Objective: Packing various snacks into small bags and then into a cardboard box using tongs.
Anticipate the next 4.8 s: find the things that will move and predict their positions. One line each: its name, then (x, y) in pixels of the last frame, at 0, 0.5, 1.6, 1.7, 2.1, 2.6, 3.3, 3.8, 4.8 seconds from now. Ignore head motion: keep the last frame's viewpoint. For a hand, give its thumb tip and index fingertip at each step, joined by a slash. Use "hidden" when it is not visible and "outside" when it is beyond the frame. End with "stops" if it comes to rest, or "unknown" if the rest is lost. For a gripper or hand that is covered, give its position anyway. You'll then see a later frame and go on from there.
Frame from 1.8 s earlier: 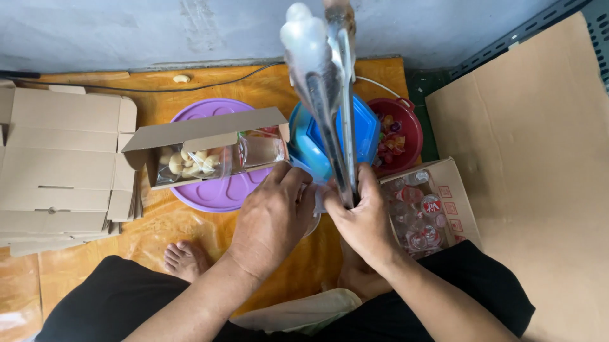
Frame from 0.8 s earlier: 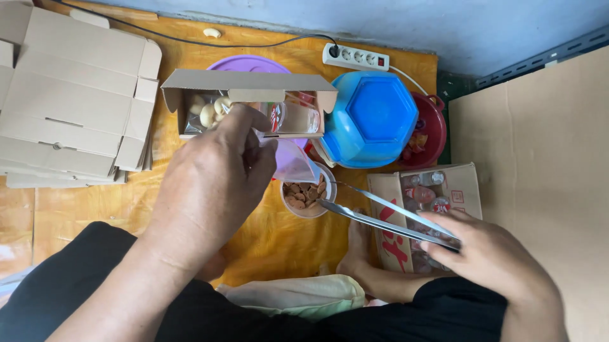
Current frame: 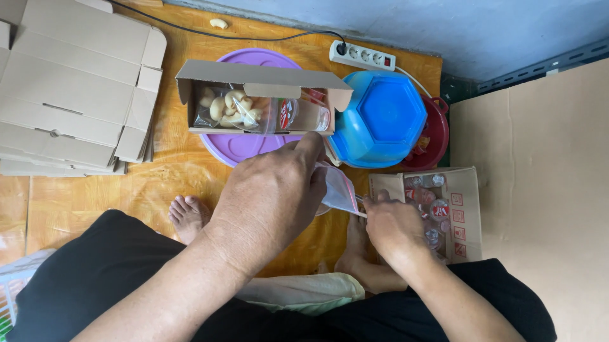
metal tongs: (362, 206) hidden (383, 205) (398, 208) (394, 235) (386, 214) (338, 208) (346, 206) (394, 216)
small clear zip bag: (338, 189) (340, 189) (302, 201) (306, 199) (313, 191) (304, 191) stops
left hand: (316, 172)/(309, 164) (317, 174)/(317, 164) (290, 202)/(285, 203) (292, 198)/(285, 199) (308, 194)/(302, 195) (289, 187)/(285, 190) (293, 189)/(289, 188) (292, 188)/(288, 187) (288, 185)/(286, 186)
right hand: (379, 211)/(370, 206) (363, 194)/(362, 193) (420, 224)/(409, 200) (441, 235)/(427, 209) (437, 267)/(422, 235) (419, 240)/(414, 209) (363, 230)/(357, 210) (371, 226)/(367, 211) (426, 247)/(422, 216)

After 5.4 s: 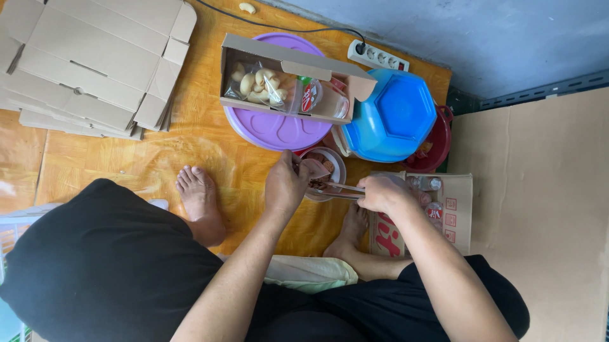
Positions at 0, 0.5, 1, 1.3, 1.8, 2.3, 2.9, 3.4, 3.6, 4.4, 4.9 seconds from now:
metal tongs: (338, 191) (376, 197) (393, 210) (402, 174) (422, 118) (448, 101) (459, 105) (433, 102) (427, 101) (455, 199) hidden
small clear zip bag: (315, 170) (314, 169) (320, 169) (328, 177) (371, 177) (320, 145) (271, 80) (259, 76) (264, 77) (270, 83) (266, 78)
left hand: (303, 166)/(298, 164) (302, 166)/(299, 165) (310, 168)/(305, 169) (320, 174)/(319, 170) (381, 201)/(363, 186) (315, 152)/(311, 160) (252, 76)/(261, 81) (265, 96)/(257, 82) (276, 111)/(273, 102) (283, 81)/(287, 81) (205, 57)/(195, 49)
right hand: (358, 200)/(358, 186) (409, 215)/(402, 199) (427, 243)/(421, 211) (419, 236)/(425, 196) (392, 193)/(398, 186) (397, 176)/(404, 166) (407, 169)/(415, 162) (417, 134)/(429, 142) (413, 139)/(425, 136) (457, 191)/(444, 198) (418, 199)/(410, 216)

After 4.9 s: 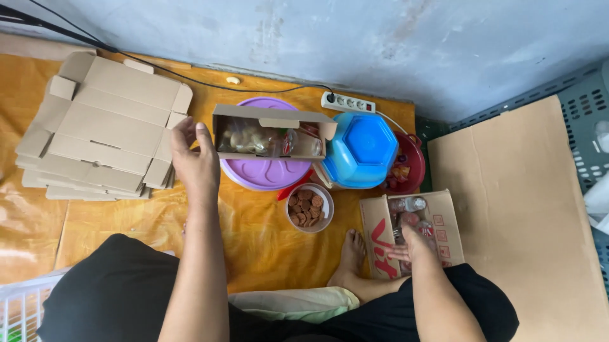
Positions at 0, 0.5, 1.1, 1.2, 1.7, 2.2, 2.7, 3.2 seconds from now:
left hand: (199, 127)/(190, 122) (272, 175)/(273, 166) (288, 166)/(282, 154) (288, 167)/(280, 158) (269, 157)/(270, 149) (221, 139)/(219, 132) (234, 149)/(222, 137) (235, 148)/(222, 135)
right hand: (404, 221)/(401, 238) (387, 176)/(395, 179) (316, 165)/(315, 161) (314, 163)/(313, 158) (347, 137)/(350, 120) (329, 143)/(326, 138) (289, 157)/(291, 146) (287, 155)/(290, 148)

